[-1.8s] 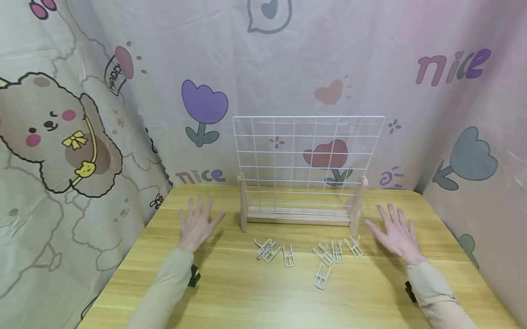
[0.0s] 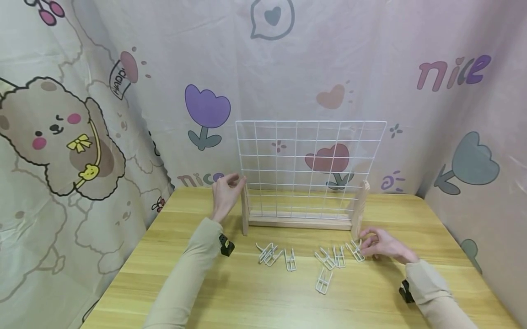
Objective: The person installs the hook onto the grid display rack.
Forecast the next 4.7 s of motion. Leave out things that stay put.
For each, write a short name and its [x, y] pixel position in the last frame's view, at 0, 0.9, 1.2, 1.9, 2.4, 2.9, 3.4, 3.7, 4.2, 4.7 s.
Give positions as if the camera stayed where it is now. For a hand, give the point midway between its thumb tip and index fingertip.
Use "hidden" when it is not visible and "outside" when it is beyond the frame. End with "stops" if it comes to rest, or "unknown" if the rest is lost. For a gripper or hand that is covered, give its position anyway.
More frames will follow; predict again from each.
white wire hook: [356, 251] [356, 251] [356, 252] [359, 250] [359, 243] [358, 234] [357, 222] [357, 209] [355, 189] [355, 174]
right hand: [358, 249] [357, 252] [357, 253] [359, 255] [358, 251] [359, 240] [356, 228] [355, 215] [354, 193] [354, 176]

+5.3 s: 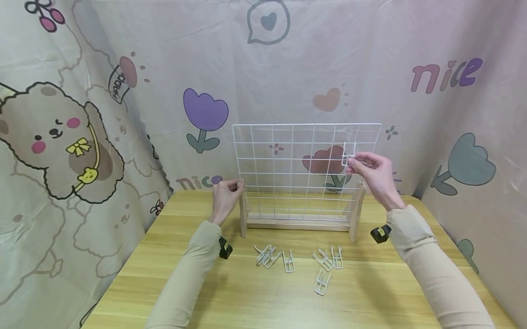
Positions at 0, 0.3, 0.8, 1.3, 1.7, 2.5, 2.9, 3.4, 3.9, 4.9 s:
right hand: [347, 160] [344, 155] [341, 154] [340, 156] [340, 158] [340, 162] [340, 165] [337, 188] [339, 228] [337, 251]

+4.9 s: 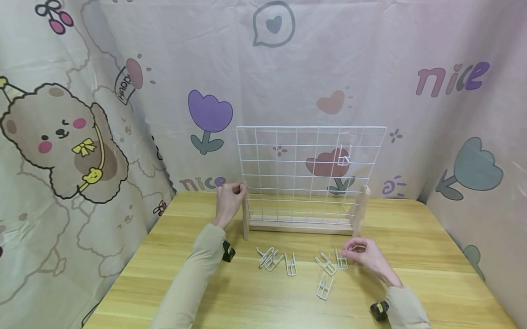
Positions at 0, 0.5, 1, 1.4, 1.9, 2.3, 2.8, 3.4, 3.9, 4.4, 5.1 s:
white wire hook: [342, 260] [343, 257] [343, 256] [344, 256] [346, 258] [346, 258] [346, 258] [345, 256] [346, 254] [346, 251] [347, 248]

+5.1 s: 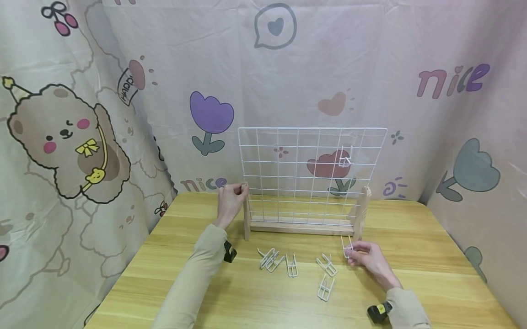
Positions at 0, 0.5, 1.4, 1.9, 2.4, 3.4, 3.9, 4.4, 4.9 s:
white wire hook: [348, 249] [350, 241] [347, 225] [338, 211] [328, 199] [324, 170] [323, 166] [326, 159] [326, 155]
right hand: [342, 255] [344, 248] [341, 231] [333, 216] [324, 202] [320, 177] [320, 171] [322, 164] [323, 161]

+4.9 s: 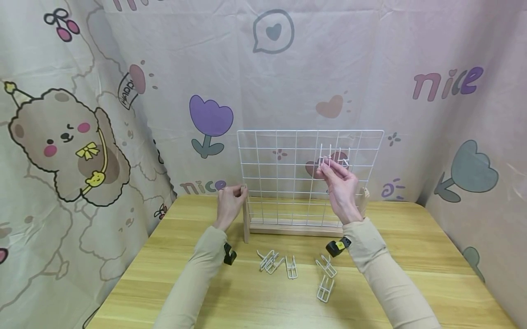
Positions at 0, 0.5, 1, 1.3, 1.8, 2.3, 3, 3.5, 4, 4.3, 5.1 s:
right hand: [321, 162] [320, 161] [320, 164] [320, 165] [320, 167] [321, 171] [319, 174] [320, 199] [324, 239] [327, 254] [325, 262]

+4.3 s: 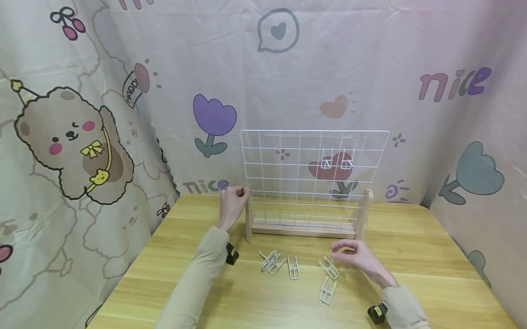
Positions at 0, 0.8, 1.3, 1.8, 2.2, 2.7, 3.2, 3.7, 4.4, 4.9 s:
white wire hook: [329, 269] [329, 267] [328, 266] [328, 265] [329, 266] [328, 266] [328, 266] [328, 266] [328, 264] [326, 255]
right hand: [330, 255] [328, 264] [329, 269] [330, 269] [330, 270] [329, 271] [329, 272] [329, 272] [329, 271] [327, 262]

